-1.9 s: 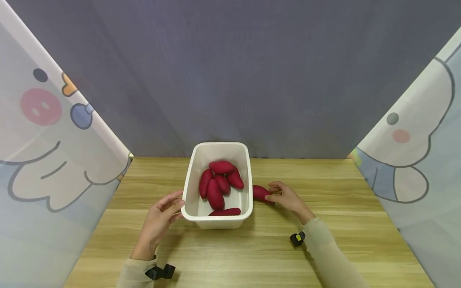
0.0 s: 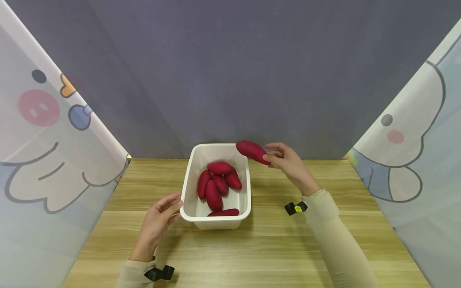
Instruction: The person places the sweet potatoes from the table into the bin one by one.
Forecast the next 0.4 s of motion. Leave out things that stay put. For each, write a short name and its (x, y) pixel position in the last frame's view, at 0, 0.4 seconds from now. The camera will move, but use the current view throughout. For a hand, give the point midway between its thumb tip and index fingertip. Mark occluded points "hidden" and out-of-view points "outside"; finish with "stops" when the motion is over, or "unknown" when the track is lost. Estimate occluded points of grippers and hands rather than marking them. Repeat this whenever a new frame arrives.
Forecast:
purple-red sweet potato: (253, 152) (227, 141)
right hand: (265, 152) (237, 140)

